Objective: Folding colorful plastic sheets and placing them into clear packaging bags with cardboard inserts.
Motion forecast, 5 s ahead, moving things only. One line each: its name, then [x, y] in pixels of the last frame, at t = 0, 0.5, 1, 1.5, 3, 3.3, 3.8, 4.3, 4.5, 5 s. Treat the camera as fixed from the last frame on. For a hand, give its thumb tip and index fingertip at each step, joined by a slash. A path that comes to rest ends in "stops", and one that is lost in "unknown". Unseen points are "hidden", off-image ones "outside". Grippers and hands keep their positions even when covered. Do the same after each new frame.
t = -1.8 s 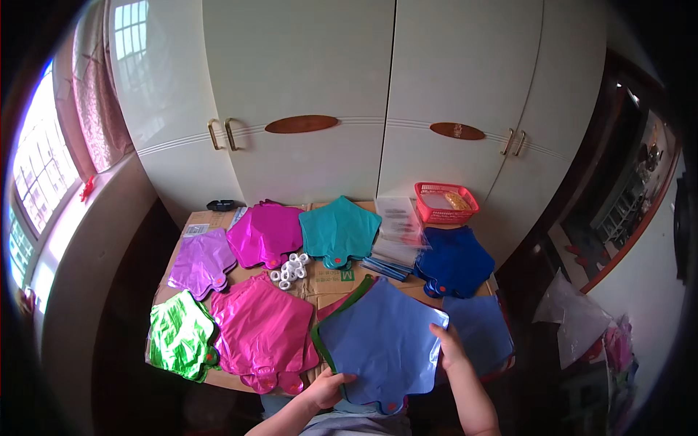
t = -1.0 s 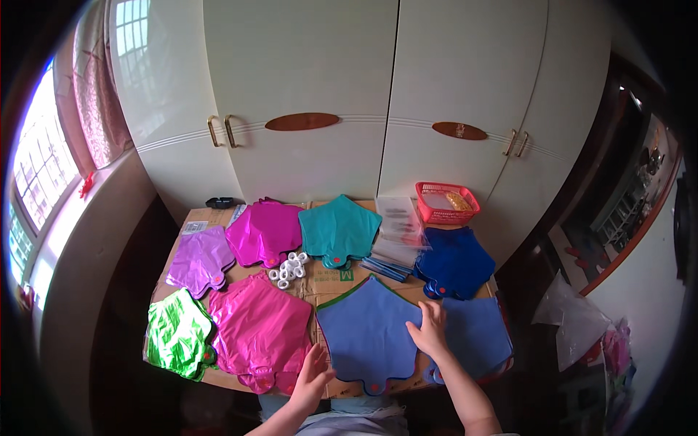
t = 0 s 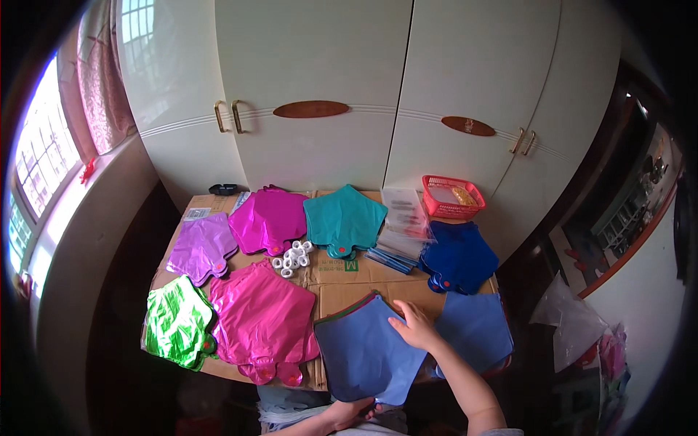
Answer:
stack of foil star balloons, blue top and pink underside: [369, 352] [370, 350] [367, 348] [367, 345] [366, 320] [364, 319] [367, 321] stops
left hand: [372, 399]/[379, 400] [366, 396]/[373, 399] [363, 390]/[370, 394] [359, 376]/[368, 392] [366, 356]/[370, 360] [366, 356]/[371, 359] [337, 335]/[322, 320] [335, 320]/[322, 315] [341, 336]/[330, 328] [342, 340]/[329, 326]
right hand: [390, 319]/[397, 299] [379, 285]/[377, 291] [367, 289]/[376, 292] [367, 290]/[373, 291] [358, 311]/[357, 296] [358, 311]/[357, 295] [354, 315]/[353, 292] [350, 322]/[350, 292] [350, 324]/[349, 295] [349, 330]/[349, 295]

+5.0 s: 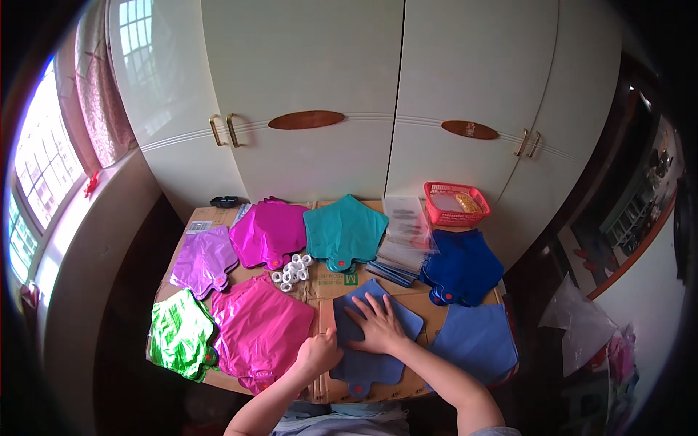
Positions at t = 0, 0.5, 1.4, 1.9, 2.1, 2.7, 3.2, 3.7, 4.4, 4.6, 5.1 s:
left hand: [341, 353]/[329, 339] [353, 338]/[351, 328] [347, 350]/[356, 316] [348, 358]/[355, 314] unknown
right hand: [349, 344]/[349, 308] [355, 337]/[351, 313] [364, 315]/[369, 316] [365, 314]/[370, 314] [366, 314]/[370, 314] [367, 312]/[374, 305] [355, 358]/[360, 331] [354, 370]/[360, 331] [353, 377]/[362, 329] [355, 377]/[362, 331] [358, 367]/[363, 329]

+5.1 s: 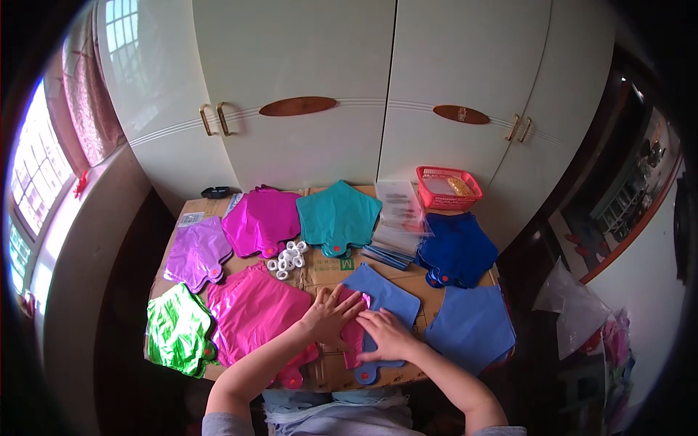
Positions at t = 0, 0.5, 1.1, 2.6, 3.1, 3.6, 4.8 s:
stack of foil star balloons, blue top and pink underside: [374, 318] [373, 323] [372, 326] [360, 319] stops
left hand: [350, 349]/[363, 301] [353, 359]/[363, 309] [355, 362]/[362, 310] [356, 360]/[343, 323] [348, 322]/[342, 308] [344, 309]/[341, 304] [348, 345]/[342, 307]
right hand: [359, 353]/[362, 314] [384, 297]/[394, 287] [384, 310]/[384, 301] [363, 344]/[365, 322] [362, 345]/[365, 324] [363, 345]/[362, 325] [355, 350]/[356, 330]

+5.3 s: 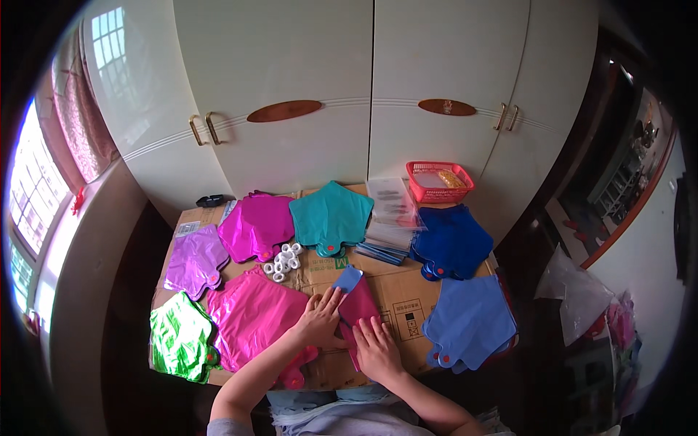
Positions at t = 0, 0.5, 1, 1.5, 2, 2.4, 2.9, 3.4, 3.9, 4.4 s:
left hand: [347, 341]/[340, 301] [343, 307]/[339, 303] [343, 307]/[338, 302] [344, 304]/[336, 302] [342, 301]/[340, 291] [368, 330]/[373, 319] [363, 305]/[361, 289] [339, 305]/[336, 302] [338, 305]/[336, 296] [363, 317]/[371, 301]

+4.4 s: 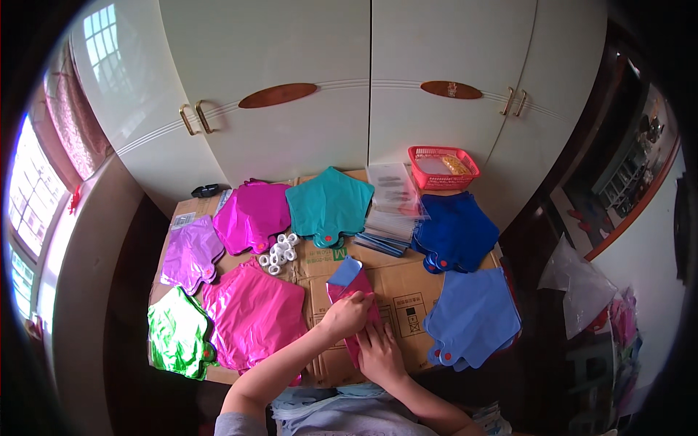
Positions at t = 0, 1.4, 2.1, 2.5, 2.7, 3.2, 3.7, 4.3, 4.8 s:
left hand: [363, 311]/[371, 293] [351, 318]/[352, 304] [352, 325]/[355, 300] [354, 327]/[355, 300] [353, 327]/[355, 301] [353, 325]/[355, 301] [352, 326]/[355, 300] [376, 314]/[377, 299] [368, 289]/[367, 269]
right hand: [361, 348]/[360, 326] [362, 347]/[361, 327] [383, 349]/[381, 340] [382, 317]/[380, 309] [385, 334]/[384, 318] [390, 346]/[380, 342] [371, 341]/[367, 334] [372, 345]/[364, 332] [371, 345]/[363, 330]

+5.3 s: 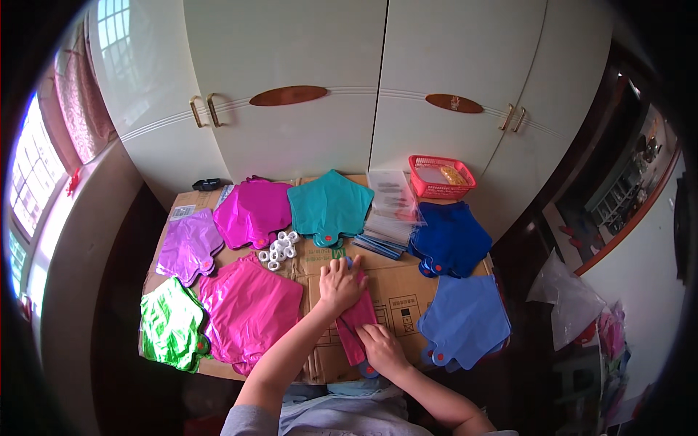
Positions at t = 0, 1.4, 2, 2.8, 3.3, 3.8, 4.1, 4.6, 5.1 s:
stack of foil star balloons, blue top and pink underside: [356, 311] [353, 313] [352, 313] [357, 324] [350, 314] [354, 325] [357, 328] [366, 339] [367, 344]
left hand: [365, 279]/[358, 256] [340, 326]/[329, 317] [341, 329]/[331, 320] [342, 331]/[337, 325] [339, 328]/[325, 326] [337, 331]/[338, 322] [339, 333]/[345, 322] [336, 343]/[344, 323] [339, 347]/[345, 326]
right hand: [366, 342]/[359, 328] [361, 343]/[351, 331] [354, 339]/[362, 323] [355, 340]/[365, 321] [356, 341]/[363, 327] [356, 341]/[363, 328] [355, 341]/[360, 326] [357, 344]/[360, 331] [366, 359]/[365, 332]

